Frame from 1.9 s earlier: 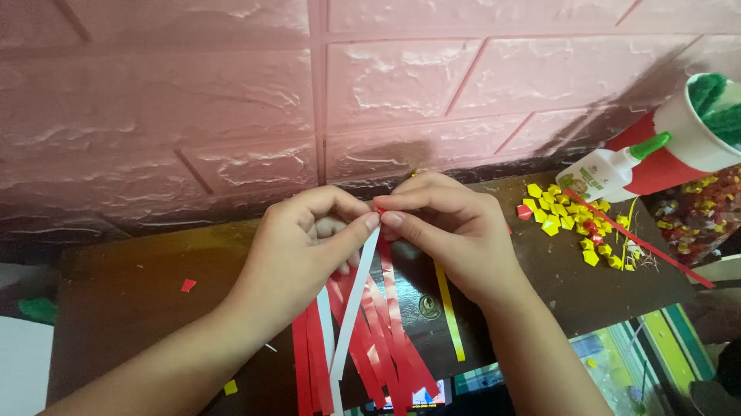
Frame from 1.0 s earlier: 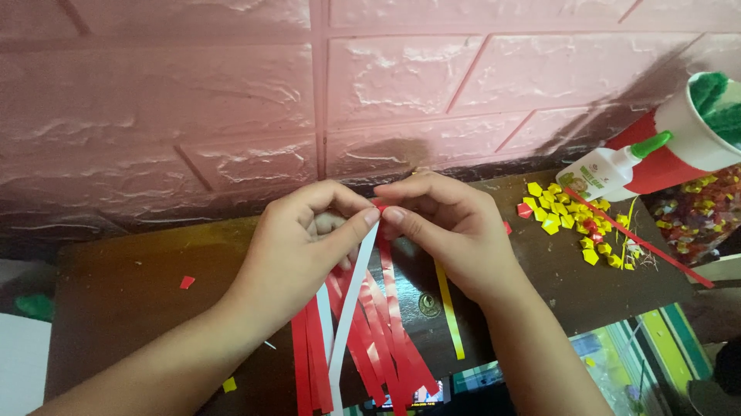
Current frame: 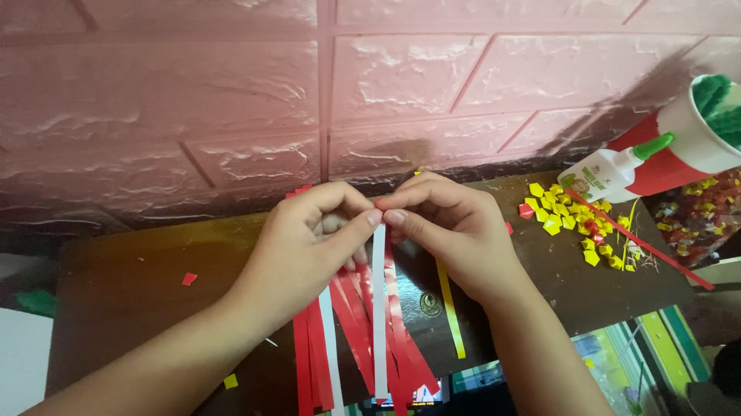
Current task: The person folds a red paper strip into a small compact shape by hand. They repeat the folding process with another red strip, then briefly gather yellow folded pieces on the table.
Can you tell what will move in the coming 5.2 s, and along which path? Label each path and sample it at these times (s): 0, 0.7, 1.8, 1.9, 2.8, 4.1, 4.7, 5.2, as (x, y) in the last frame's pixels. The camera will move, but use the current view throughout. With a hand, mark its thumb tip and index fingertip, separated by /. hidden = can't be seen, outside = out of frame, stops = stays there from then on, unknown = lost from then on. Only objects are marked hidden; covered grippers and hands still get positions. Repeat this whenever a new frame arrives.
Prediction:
red paper strip with white back and folded end: (379, 263) (364, 257) (392, 260) (392, 260) (394, 254) (402, 248) (393, 256) (383, 258)
left hand: (377, 217)/(373, 231) (368, 204)/(364, 220) (379, 217)/(381, 214) (379, 219)/(379, 220) (374, 217)/(371, 229) (379, 217)/(374, 221) (385, 222)/(380, 234) (391, 230)/(379, 241)
right hand: (389, 219)/(380, 207) (382, 224)/(391, 226) (393, 211)/(397, 220) (393, 211)/(398, 221) (388, 221)/(383, 211) (389, 216)/(379, 197) (394, 208)/(401, 215) (395, 208)/(400, 217)

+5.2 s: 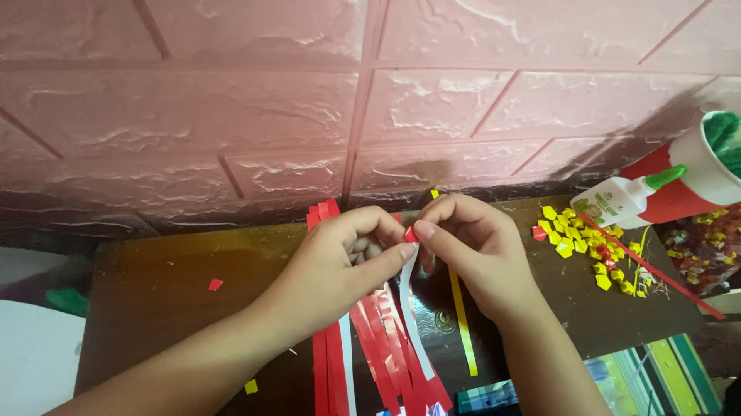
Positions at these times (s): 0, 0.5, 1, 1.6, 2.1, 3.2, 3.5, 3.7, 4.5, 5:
red paper strip with white back and folded end: (405, 275) (402, 279) (397, 279) (394, 283) (400, 279) (402, 272) (400, 271) (398, 264) (395, 258) (397, 255)
left hand: (414, 249)/(403, 259) (417, 254)/(402, 263) (410, 249)/(395, 258) (412, 249)/(398, 261) (413, 252)/(410, 241) (411, 244)/(403, 251) (409, 239)/(400, 247) (403, 233)/(396, 242) (401, 228)/(394, 228) (400, 229)/(395, 234)
right hand: (419, 228)/(424, 236) (415, 230)/(422, 243) (414, 241)/(406, 226) (416, 235)/(417, 237) (422, 239)/(417, 233) (418, 231)/(419, 233) (414, 230)/(416, 234) (413, 237)/(414, 227) (404, 229)/(404, 215) (418, 221)/(409, 208)

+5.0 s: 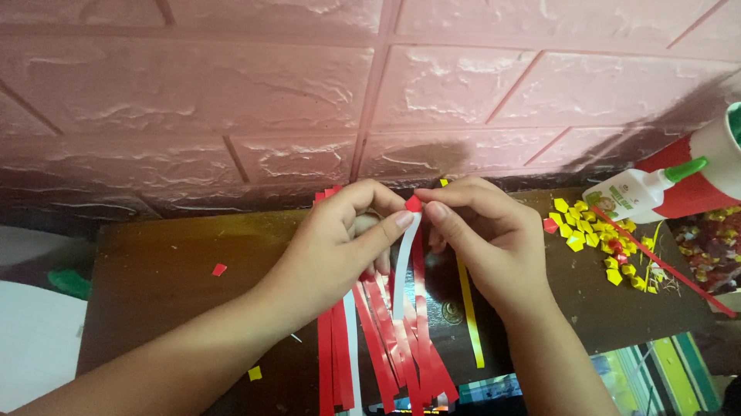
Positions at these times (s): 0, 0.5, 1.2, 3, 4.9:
red paper strip with white back and folded end: (405, 245) (392, 274) (389, 277) (387, 276) (387, 265)
left hand: (409, 218)/(404, 224) (416, 235)/(403, 245) (422, 237)/(406, 243) (417, 236)/(400, 247) (413, 227)/(403, 236)
right hand: (428, 211)/(419, 196) (422, 224)/(418, 215) (425, 223)/(428, 224) unknown

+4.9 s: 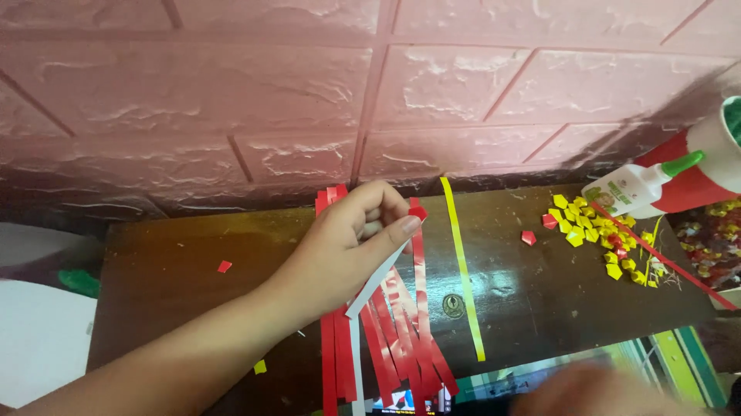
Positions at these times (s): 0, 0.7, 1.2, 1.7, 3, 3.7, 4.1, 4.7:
red paper strip with white back and folded end: (390, 261) (394, 261) (392, 261) (394, 262) (419, 221) (420, 215) (419, 212) (395, 253)
right hand: outside (424, 215)/(425, 218) (429, 216)/(429, 219) (434, 213)/(437, 221) (426, 224)/(420, 212) (429, 223)/(422, 185) (428, 221)/(427, 212) (423, 222)/(421, 216)

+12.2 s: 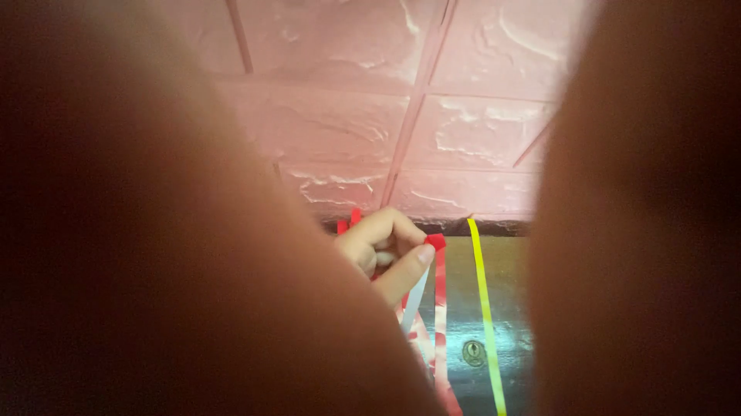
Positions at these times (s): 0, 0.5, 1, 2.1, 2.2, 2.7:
red paper strip with white back and folded end: (420, 281) (432, 278) (434, 281) (437, 264) (439, 265) (446, 262)
left hand: (425, 252)/(417, 269) (427, 247)/(419, 259) (438, 255)/(432, 264) (438, 242)/(425, 257) (439, 243)/(428, 258) (442, 245)/(438, 244)

